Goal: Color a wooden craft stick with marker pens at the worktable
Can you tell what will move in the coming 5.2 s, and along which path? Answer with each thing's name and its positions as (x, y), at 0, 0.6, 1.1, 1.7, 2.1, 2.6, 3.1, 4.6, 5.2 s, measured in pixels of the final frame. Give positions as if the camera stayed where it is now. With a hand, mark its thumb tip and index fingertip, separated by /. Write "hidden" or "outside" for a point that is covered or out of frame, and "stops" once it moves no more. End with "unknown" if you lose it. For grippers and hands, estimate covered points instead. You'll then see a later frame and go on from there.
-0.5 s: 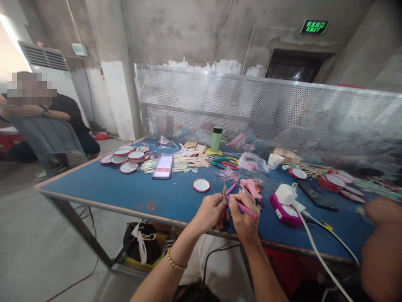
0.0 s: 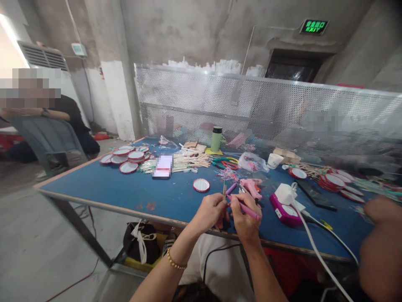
pink marker pen: (246, 209) (245, 208) (245, 208) (245, 207) (243, 207) (266, 207) (262, 198) (248, 210) (250, 212)
left hand: (229, 202)/(227, 211) (229, 201)/(226, 210) (229, 202)/(227, 210) (229, 203)/(226, 211) (230, 202)/(226, 212) (223, 192)/(221, 198) (229, 202)/(229, 206) (231, 204)/(228, 212) (230, 204)/(229, 212)
right hand: (234, 195)/(230, 203) (233, 195)/(229, 202) (234, 195)/(230, 202) (235, 194)/(231, 201) (234, 195)/(230, 201) (248, 191)/(245, 197) (246, 187)/(242, 189) (234, 197)/(231, 202) (235, 198)/(232, 204)

